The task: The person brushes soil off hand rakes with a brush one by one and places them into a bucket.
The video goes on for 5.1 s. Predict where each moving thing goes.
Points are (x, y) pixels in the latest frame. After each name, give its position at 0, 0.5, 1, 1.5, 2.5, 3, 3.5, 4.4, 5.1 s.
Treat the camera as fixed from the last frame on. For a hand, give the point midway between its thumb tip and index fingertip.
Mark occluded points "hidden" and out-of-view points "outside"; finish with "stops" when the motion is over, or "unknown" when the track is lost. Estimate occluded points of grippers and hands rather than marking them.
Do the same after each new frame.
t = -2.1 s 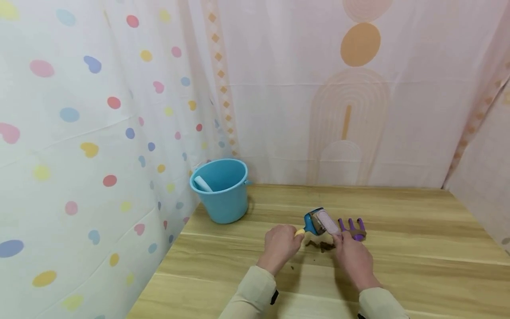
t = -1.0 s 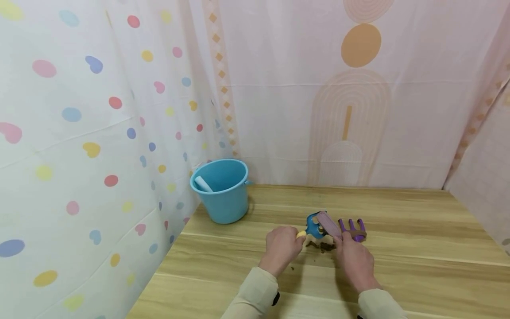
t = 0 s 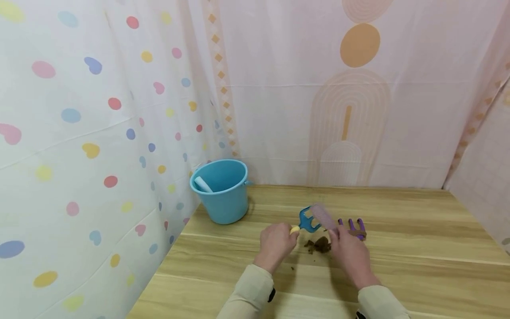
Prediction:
blue hand rake with yellow handle: (304, 224) (308, 227) (292, 214) (273, 193) (222, 177) hidden hidden hidden hidden
pale pink brush: (328, 222) (330, 222) (347, 224) (349, 225) (349, 229) (348, 230) (350, 229) (370, 222) (380, 222)
left hand: (283, 236) (286, 237) (270, 225) (250, 197) (202, 176) (208, 177) (208, 179) (324, 239) (350, 255)
right hand: (320, 232) (323, 231) (339, 232) (342, 236) (342, 239) (341, 240) (343, 239) (362, 231) (371, 232)

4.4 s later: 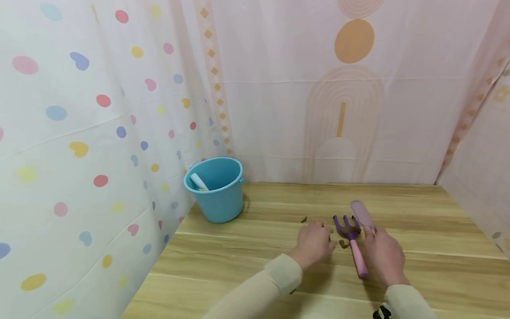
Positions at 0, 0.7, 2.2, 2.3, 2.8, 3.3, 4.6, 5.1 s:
purple hand rake with pink handle: (353, 242) (354, 235) (327, 221) (322, 218) (311, 225) (314, 231) (314, 234) (309, 236)
pale pink brush: (365, 219) (374, 219) (371, 220) (367, 219) (331, 223) (323, 226) (323, 224) (337, 222)
left hand: (319, 236) (345, 252) (304, 233) (299, 232) (288, 238) (290, 242) (289, 243) (287, 245)
right hand: (357, 228) (366, 229) (363, 229) (359, 229) (325, 232) (316, 235) (317, 231) (328, 230)

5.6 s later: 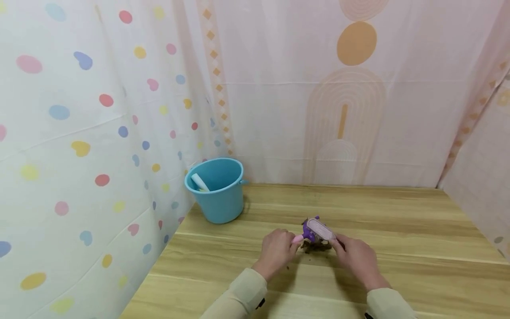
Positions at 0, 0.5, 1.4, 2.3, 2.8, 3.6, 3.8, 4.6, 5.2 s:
pale pink brush: (324, 232) (328, 231) (322, 234) (329, 227) (342, 224) (329, 230) (331, 230) (333, 226) (324, 230)
right hand: (318, 237) (322, 236) (318, 239) (324, 237) (333, 233) (323, 239) (325, 238) (324, 232) (317, 237)

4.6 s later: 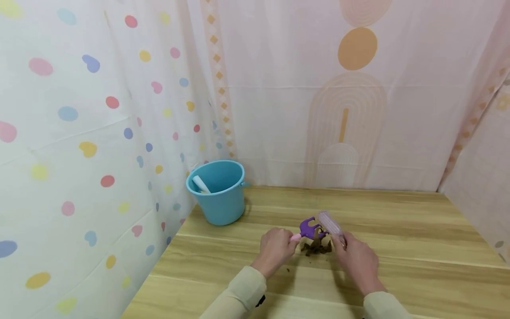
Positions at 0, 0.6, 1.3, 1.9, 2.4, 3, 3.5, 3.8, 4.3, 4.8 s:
pale pink brush: (333, 229) (325, 233) (326, 230) (343, 225) (325, 230) (323, 230) (324, 230) (343, 225) (335, 229) (338, 220)

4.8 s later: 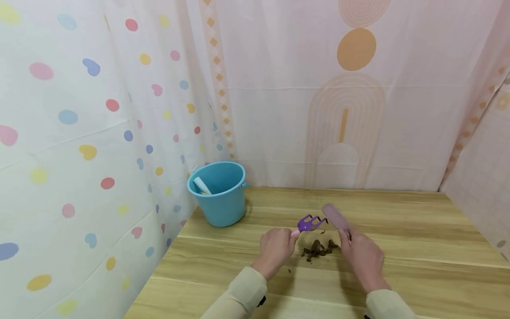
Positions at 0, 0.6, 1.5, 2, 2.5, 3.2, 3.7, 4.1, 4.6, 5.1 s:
pale pink brush: (339, 222) (324, 230) (320, 227) (326, 226) (332, 225) (322, 228) (329, 227) (327, 225) (325, 230) (334, 229)
right hand: (330, 232) (318, 237) (313, 231) (318, 232) (324, 231) (316, 232) (324, 233) (320, 233) (318, 241) (326, 237)

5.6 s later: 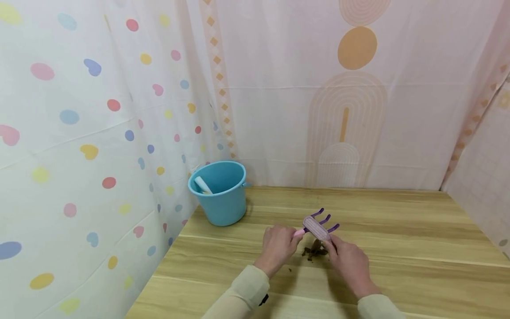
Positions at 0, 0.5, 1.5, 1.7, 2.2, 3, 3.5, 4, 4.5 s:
purple hand rake with pink handle: (306, 229) (307, 228) (305, 229) (306, 228) (306, 229) (303, 230) (308, 228) (293, 214) (252, 177)
pale pink brush: (320, 231) (323, 230) (322, 232) (325, 232) (323, 227) (341, 229) (321, 227) (349, 226) (365, 225)
left hand: (285, 238) (284, 238) (283, 238) (282, 238) (283, 238) (279, 236) (285, 234) (270, 218) (231, 187)
right hand: (313, 239) (318, 238) (315, 240) (321, 241) (318, 238) (334, 236) (317, 233) (342, 233) (356, 236)

